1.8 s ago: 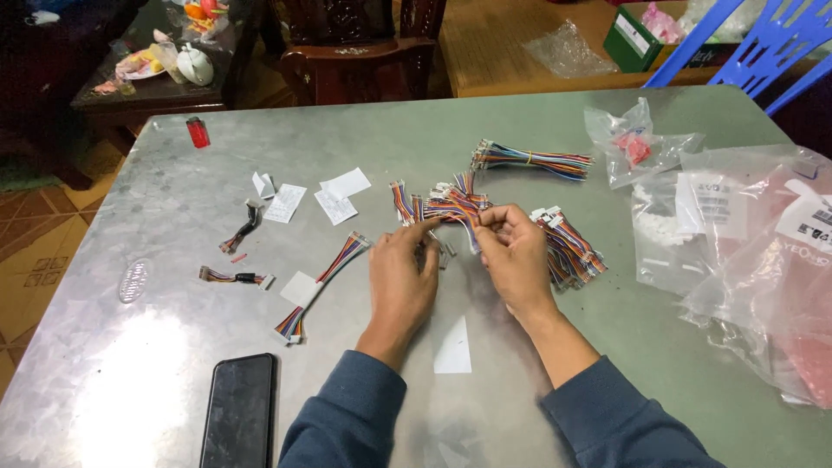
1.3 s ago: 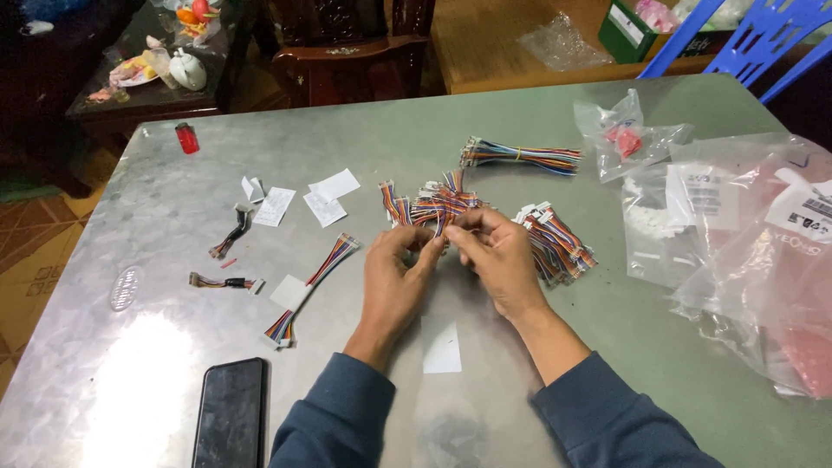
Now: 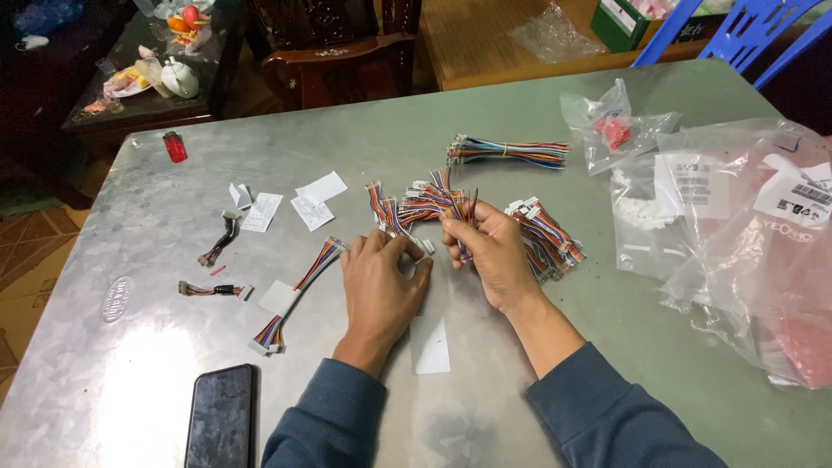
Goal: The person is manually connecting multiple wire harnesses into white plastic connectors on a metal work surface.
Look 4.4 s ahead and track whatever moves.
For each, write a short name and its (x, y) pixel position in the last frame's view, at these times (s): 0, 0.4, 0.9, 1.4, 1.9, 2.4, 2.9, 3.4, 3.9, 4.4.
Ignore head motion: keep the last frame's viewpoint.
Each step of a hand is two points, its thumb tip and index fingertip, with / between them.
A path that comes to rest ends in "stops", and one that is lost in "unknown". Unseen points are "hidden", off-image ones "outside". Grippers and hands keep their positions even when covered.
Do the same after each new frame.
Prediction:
multicolored wire harness: (462, 226) (462, 217) (454, 221) (445, 226) (446, 226) (446, 237) (452, 246) (452, 229) (449, 224) (445, 227)
left hand: (428, 266)/(416, 263) (425, 247)/(423, 240) (420, 236)/(419, 226) (414, 235)/(417, 219) (414, 234)/(419, 221) (412, 236)/(420, 224) (416, 233)/(425, 226) (418, 235)/(426, 231) (420, 243)/(425, 222) (420, 243)/(426, 219)
right hand: (442, 221)/(445, 220) (436, 226)/(444, 223) (436, 234)/(442, 232) (432, 243)/(436, 240) (431, 246)/(437, 242) (420, 251)/(430, 245) (424, 241)/(431, 241) (422, 242)/(430, 236) (435, 239)/(438, 235) (435, 244)/(438, 240)

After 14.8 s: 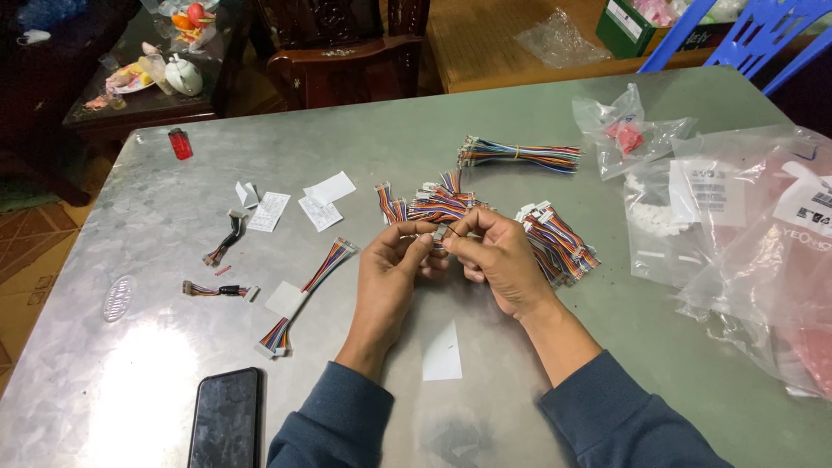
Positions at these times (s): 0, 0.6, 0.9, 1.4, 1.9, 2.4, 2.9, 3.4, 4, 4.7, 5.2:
multicolored wire harness: (447, 233) (452, 231) (454, 232) (448, 236) (450, 240) (449, 242) (445, 239) (537, 222) hidden hidden hidden
white plastic connector: (435, 242) (435, 242) (436, 242) (438, 244) (438, 245) (437, 245) (435, 241) (525, 215) hidden hidden hidden
left hand: (426, 237)/(431, 225) (428, 238)/(438, 227) (428, 238)/(437, 227) (431, 240)/(441, 228) (431, 242)/(439, 231) (431, 241)/(441, 229) (428, 238)/(436, 218) (417, 256)/(420, 221) (414, 252)/(430, 237) (434, 245)/(436, 245) (424, 241)/(431, 243)
right hand: (444, 242)/(453, 240) (447, 243)/(457, 240) (445, 246)/(457, 242) (445, 245)/(455, 243) (446, 246)/(458, 245) (445, 252)/(457, 248) (442, 246)/(449, 237) (518, 218)/(521, 210) (455, 232)/(453, 220) (441, 237)/(445, 236) (438, 236)/(445, 234)

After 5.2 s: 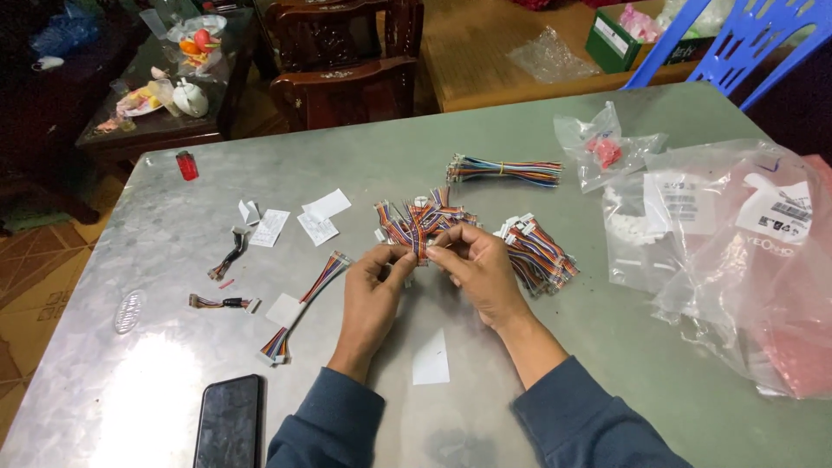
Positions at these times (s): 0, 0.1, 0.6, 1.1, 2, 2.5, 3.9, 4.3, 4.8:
multicolored wire harness: (420, 244) (426, 245) (451, 238) (462, 234) (442, 237) stops
white plastic connector: hidden hidden hidden (390, 278) (411, 255) (418, 249) (414, 248) (413, 250) (423, 252)
left hand: (413, 255)/(420, 256) (422, 260)/(425, 261) (406, 276)/(398, 271) (401, 275)/(394, 270) (406, 253)/(409, 244) (412, 248)/(415, 241) (411, 249)/(416, 235) (411, 252)/(416, 237) (417, 250)/(423, 244)
right hand: (426, 250)/(433, 248) (421, 247)/(428, 249) (443, 233)/(444, 228) (447, 243)/(448, 239) (428, 243)/(431, 250) (423, 253)/(429, 261) (423, 258)/(429, 252) stops

